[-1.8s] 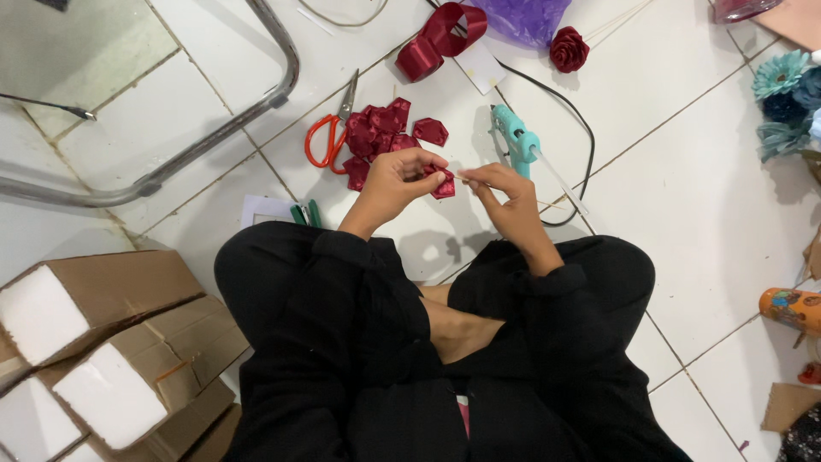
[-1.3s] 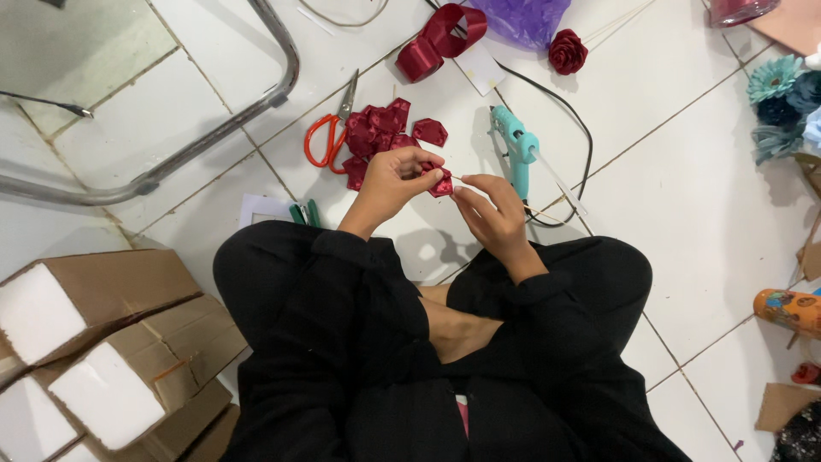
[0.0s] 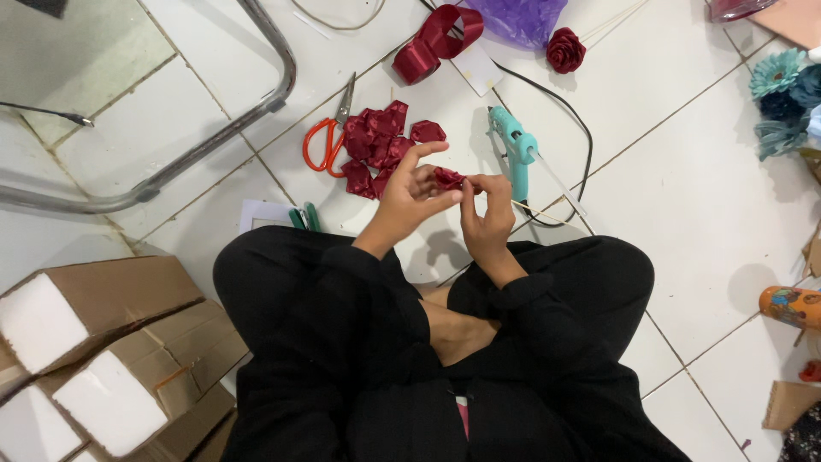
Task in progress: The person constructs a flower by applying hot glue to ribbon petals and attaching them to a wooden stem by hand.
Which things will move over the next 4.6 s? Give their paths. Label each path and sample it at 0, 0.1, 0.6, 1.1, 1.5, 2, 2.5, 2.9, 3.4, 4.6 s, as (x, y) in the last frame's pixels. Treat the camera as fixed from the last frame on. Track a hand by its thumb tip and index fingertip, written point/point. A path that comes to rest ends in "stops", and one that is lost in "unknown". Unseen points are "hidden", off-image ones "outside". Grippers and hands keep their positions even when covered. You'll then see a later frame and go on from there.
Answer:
red ribbon rosebud on wooden stem: (449, 180) (451, 179) (440, 169) (435, 167) (434, 165) (429, 165) (435, 162) (431, 163) (423, 158) (441, 168)
left hand: (460, 201)/(444, 144) (467, 197)/(439, 140) (454, 182)/(424, 132) (448, 182)/(428, 146) (458, 171)/(458, 170) (455, 168)/(460, 173) (440, 154)/(442, 154) (435, 156)/(438, 150) (438, 157)/(440, 152) (454, 180)/(443, 177)
right hand: (467, 178)/(467, 176) (469, 178)/(468, 177) (468, 187)/(465, 182) (462, 190)/(460, 188) (462, 192)/(461, 189) (458, 191)/(457, 189) (464, 189)/(457, 183) (461, 189)/(455, 185) (462, 187)/(455, 183) (460, 192)/(450, 191)

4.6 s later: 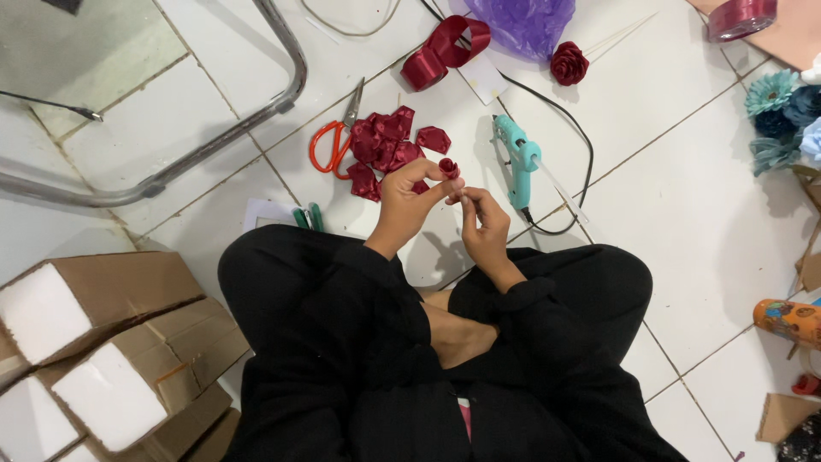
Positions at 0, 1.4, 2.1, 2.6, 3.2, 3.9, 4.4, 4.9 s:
red ribbon rosebud on wooden stem: (449, 171) (391, 167) (366, 171) (400, 164) (419, 164) (432, 157) stops
left hand: (461, 183)/(451, 180) (444, 170)/(434, 156) (434, 178)/(415, 138) (409, 186)/(412, 182) (412, 169)/(410, 168) (395, 167)/(369, 131) (406, 154)/(391, 151) (425, 153)/(429, 128)
right hand: (466, 195)/(456, 194) (464, 194)/(455, 190) (458, 198)/(450, 193) (475, 192)/(470, 186) (476, 198)/(470, 190) (516, 188)/(537, 199) (501, 161)/(518, 159) (490, 169)/(498, 179)

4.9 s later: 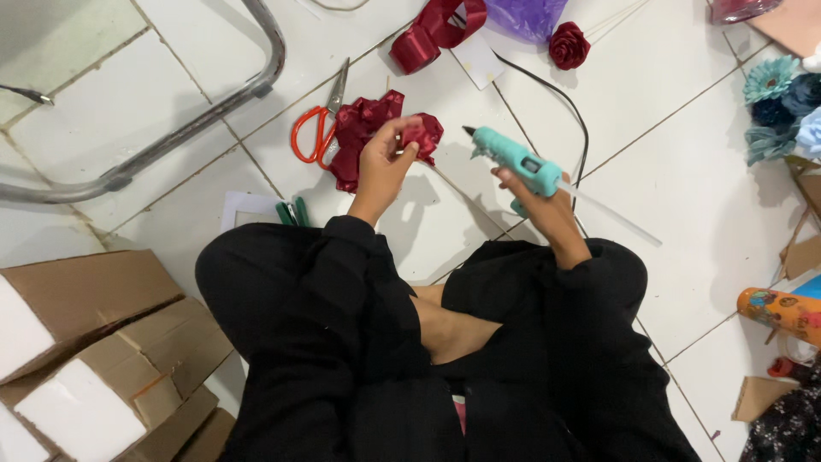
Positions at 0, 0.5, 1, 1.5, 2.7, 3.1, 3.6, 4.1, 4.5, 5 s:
red ribbon rosebud on wooden stem: (430, 160) (430, 160) (430, 160) (430, 160) (430, 160) (430, 160) (430, 160) (430, 160) (426, 184) (438, 257)
teal hot glue gun: (516, 160) (486, 184) (483, 185) (482, 184) (496, 170) (490, 175) (508, 138) (517, 135) stops
red satin ribbon petal: (414, 135) (421, 131) (421, 132) (422, 133) (441, 150) (439, 150) (408, 138) (396, 140) (395, 161) (407, 176)
left hand: (414, 147)/(419, 119) (420, 139)/(406, 128) (422, 139)/(408, 132) (424, 140)/(410, 132) (442, 157)/(429, 146) (442, 158)/(430, 146) (411, 144)/(401, 134) (402, 147)/(398, 137) (392, 165)/(386, 151) (400, 173)/(398, 158)
right hand: (485, 168)/(492, 176) (471, 194)/(485, 203) (466, 194)/(483, 203) (466, 192)/(484, 206) (474, 174)/(482, 196) (468, 183)/(478, 203) (495, 146)/(514, 155) (480, 193)/(492, 190) (469, 191)/(471, 187) (477, 202)/(473, 196)

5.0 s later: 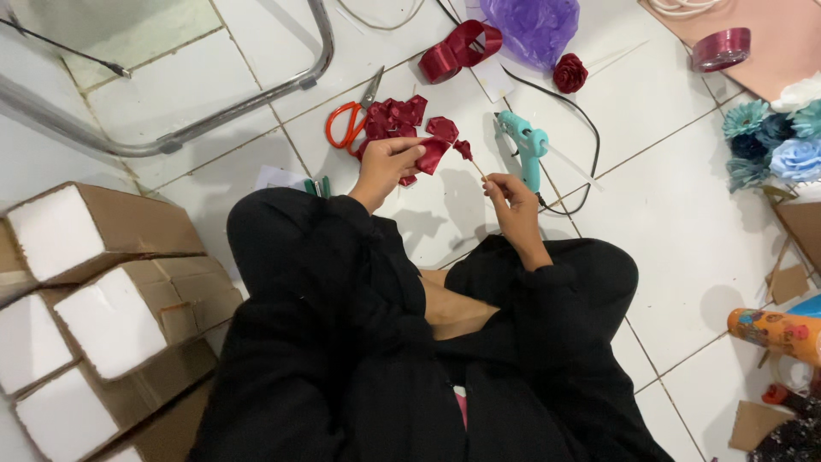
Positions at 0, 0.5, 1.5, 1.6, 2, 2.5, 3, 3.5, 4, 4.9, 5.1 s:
red ribbon rosebud on wooden stem: (464, 150) (449, 61) (450, 20) (450, 22) (449, 37) (468, 48) (495, 61) (494, 68) (483, 75) (473, 67) (473, 68)
red satin ribbon petal: (430, 154) (441, 150) (440, 146) (440, 147) (438, 144) (440, 144) stops
left hand: (424, 149)/(423, 139) (436, 142)/(433, 139) (432, 136)/(435, 138) (431, 136)/(434, 139) (430, 121)/(431, 127) (444, 145)/(436, 128) (449, 152)/(438, 127) (454, 156)/(446, 131) (455, 158)/(448, 134) (452, 147)/(446, 131) (449, 147)/(445, 128)
right hand: (489, 182)/(485, 177) (477, 174)/(472, 171) (477, 170)/(472, 167) (477, 170)/(473, 167) (476, 167)/(473, 165) (478, 169)/(476, 165) (479, 173)/(477, 170) (472, 170)/(476, 143) (461, 168)/(459, 147) (464, 159)/(459, 142) (466, 158)/(458, 142)

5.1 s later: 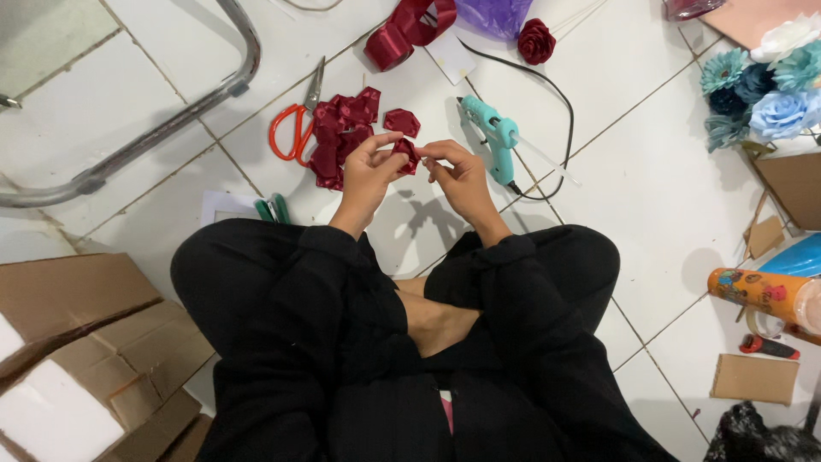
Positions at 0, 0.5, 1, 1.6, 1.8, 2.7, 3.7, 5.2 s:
red ribbon rosebud on wooden stem: (407, 155) (401, 155) (402, 158) (403, 161) (404, 161) (406, 162) (419, 147) (392, 145)
left hand: (409, 157)/(401, 134) (412, 162)/(398, 133) (409, 159)/(407, 135) (414, 159)/(407, 140) (417, 161)/(411, 141) (415, 160)/(411, 143) (431, 166)/(409, 125) (413, 150)/(421, 152)
right hand: (429, 165)/(418, 150) (427, 167)/(413, 151) (427, 168)/(411, 153) (418, 183)/(419, 180) (418, 182)/(418, 180) (419, 178)/(417, 176) (434, 152)/(434, 153) (425, 174)/(422, 169)

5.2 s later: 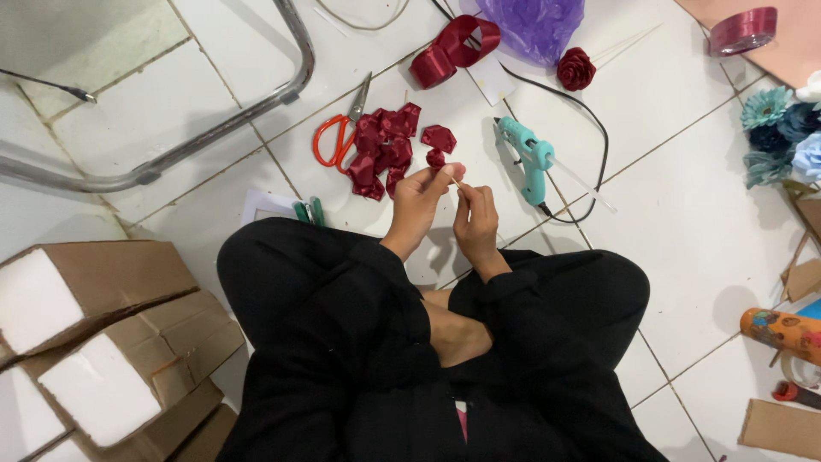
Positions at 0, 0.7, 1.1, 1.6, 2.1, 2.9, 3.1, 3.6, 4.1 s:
teal hot glue gun: (529, 149) (529, 149) (529, 149) (529, 149) (529, 149) (529, 149) (529, 149) (524, 154) (503, 171)
red satin ribbon petal: hidden hidden hidden hidden hidden (385, 142) (415, 151) (434, 144) (439, 137)
left hand: (454, 167)/(461, 169) (460, 175)/(459, 175) (454, 188)/(446, 174) (442, 181)/(437, 168) (394, 171)/(389, 149) (390, 137)/(391, 127) (407, 148)/(408, 147) (434, 154)/(426, 132) (440, 146)/(433, 133)
right hand: (461, 190)/(459, 185) (462, 189)/(459, 187) (469, 187)/(465, 183) (461, 187)/(457, 183) (475, 194)/(476, 189) (492, 195)/(494, 205) (520, 201)/(559, 193) (495, 169)/(504, 168) (482, 179)/(502, 196)

